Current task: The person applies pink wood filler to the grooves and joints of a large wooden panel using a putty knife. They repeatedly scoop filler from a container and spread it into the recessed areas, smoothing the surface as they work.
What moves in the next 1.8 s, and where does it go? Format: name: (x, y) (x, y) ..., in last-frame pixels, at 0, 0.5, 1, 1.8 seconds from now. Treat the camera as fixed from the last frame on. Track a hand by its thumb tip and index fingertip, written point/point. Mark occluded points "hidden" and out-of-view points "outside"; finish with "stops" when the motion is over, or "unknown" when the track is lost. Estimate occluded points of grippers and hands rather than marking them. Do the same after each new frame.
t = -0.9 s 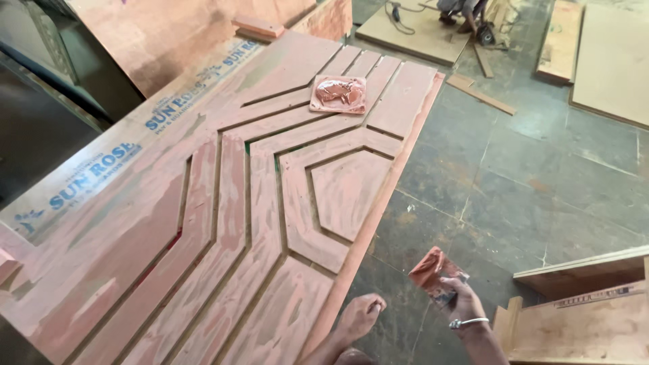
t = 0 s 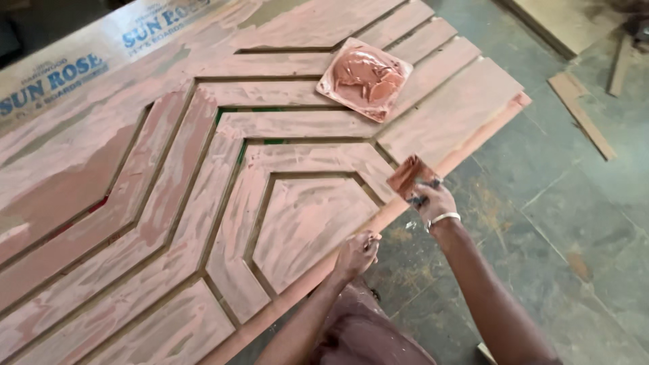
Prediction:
putty knife coated in pink filler: (414, 179) (400, 105) (376, 105) (338, 101)
left hand: (373, 241)/(375, 234) (380, 161)/(374, 144) (387, 160)/(381, 142) (335, 181)/(326, 174)
right hand: (418, 184)/(419, 175) (402, 126)/(396, 114) (373, 111)/(369, 106) (332, 105)/(335, 106)

